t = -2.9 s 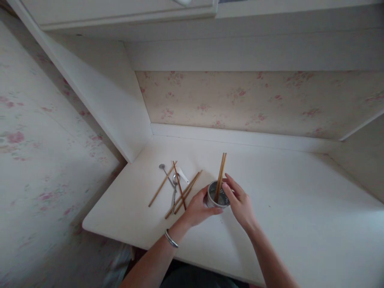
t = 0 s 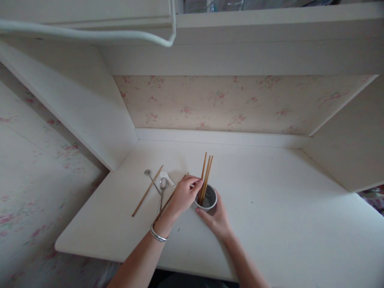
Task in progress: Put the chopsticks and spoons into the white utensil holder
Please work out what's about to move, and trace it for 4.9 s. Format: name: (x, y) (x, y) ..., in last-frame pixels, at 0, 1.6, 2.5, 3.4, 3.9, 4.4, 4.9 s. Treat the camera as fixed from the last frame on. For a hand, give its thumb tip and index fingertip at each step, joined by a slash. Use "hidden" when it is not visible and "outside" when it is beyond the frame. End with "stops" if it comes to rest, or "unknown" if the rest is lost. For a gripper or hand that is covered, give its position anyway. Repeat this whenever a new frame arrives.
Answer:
wooden chopstick: (148, 190) (148, 190) (145, 191) (176, 185) (229, 166) (210, 176) (208, 176)
left hand: (202, 181)/(205, 184) (209, 217)/(204, 187) (205, 212)/(200, 186) (198, 193)/(199, 188) (207, 214)/(203, 186) stops
right hand: (198, 209)/(208, 187) (199, 211)/(207, 188) (138, 199)/(143, 196) (173, 192)/(175, 180) (226, 168)/(224, 168) (207, 181)/(205, 184) (210, 181)/(207, 179)

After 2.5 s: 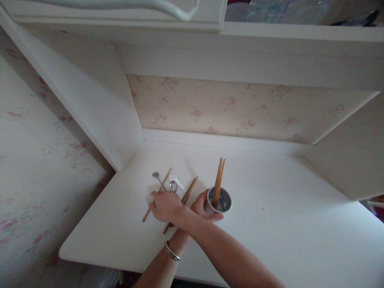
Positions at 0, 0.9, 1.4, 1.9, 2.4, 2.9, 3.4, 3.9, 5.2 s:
wooden chopstick: (157, 194) (200, 190) (253, 173) (227, 182) (225, 182) hidden hidden hidden hidden
wooden chopstick: (182, 200) (182, 200) (182, 200) (182, 200) (182, 200) (182, 200) (191, 195) (192, 201) (227, 180)
left hand: (223, 218)/(215, 191) (214, 198)/(213, 194) (227, 221)/(219, 191) (226, 219)/(218, 191) (226, 220)/(218, 191) (223, 221)/(216, 193) (186, 198)/(185, 201) (191, 201)/(187, 205) (220, 182)/(220, 182)
right hand: (151, 204)/(155, 200) (199, 198)/(198, 185) (251, 175)/(247, 175) (224, 186)/(221, 189) (228, 187)/(223, 184) (215, 213)/(227, 190) (213, 214)/(226, 190) stops

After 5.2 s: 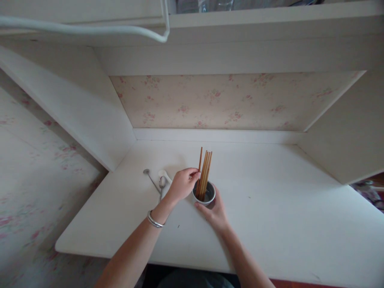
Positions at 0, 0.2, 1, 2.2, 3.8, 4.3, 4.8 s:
left hand: (200, 173)/(202, 173) (200, 175)/(203, 175) (201, 176)/(203, 178) (203, 178)/(206, 179) (211, 208)/(205, 190) (211, 210)/(204, 194) (211, 209)/(205, 187)

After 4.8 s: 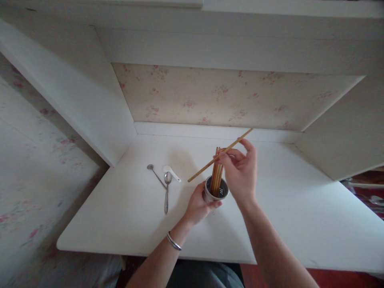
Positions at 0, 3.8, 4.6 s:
metal spoon with wide handle: (167, 192) (214, 170) (211, 179)
left hand: (223, 204)/(214, 182) (216, 168)/(213, 171) (221, 196)/(210, 178)
right hand: (222, 153)/(236, 141) (211, 201)/(218, 182) (211, 202)/(218, 182)

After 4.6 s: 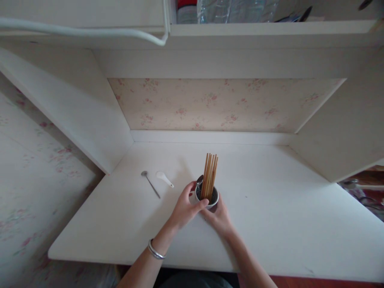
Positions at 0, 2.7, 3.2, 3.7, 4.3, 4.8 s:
metal spoon with thin handle: (151, 184) (231, 179) (221, 181) (216, 183) stops
right hand: (200, 207)/(208, 187) (231, 178)/(228, 178) (218, 181)/(218, 181) (212, 188)/(215, 185) (200, 206)/(212, 186) (200, 207)/(210, 187)

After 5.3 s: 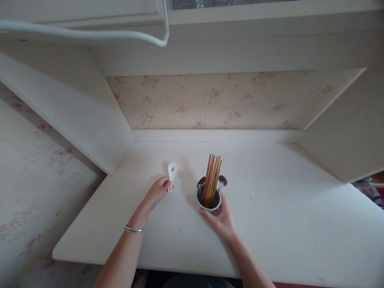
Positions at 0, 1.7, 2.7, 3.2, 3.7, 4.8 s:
white utensil holder: (209, 200) hidden (266, 173) stops
metal spoon with wide handle: (201, 184) hidden (270, 158) stops
metal spoon with thin handle: (220, 184) hidden (292, 162) (291, 160) stops
white ceramic spoon: (172, 174) (214, 201) (278, 171) stops
left hand: (171, 181)/(174, 184) (205, 198)/(207, 196) (189, 221)/(191, 222) (189, 221)/(192, 224) (189, 219)/(191, 220) (194, 208)/(191, 220)

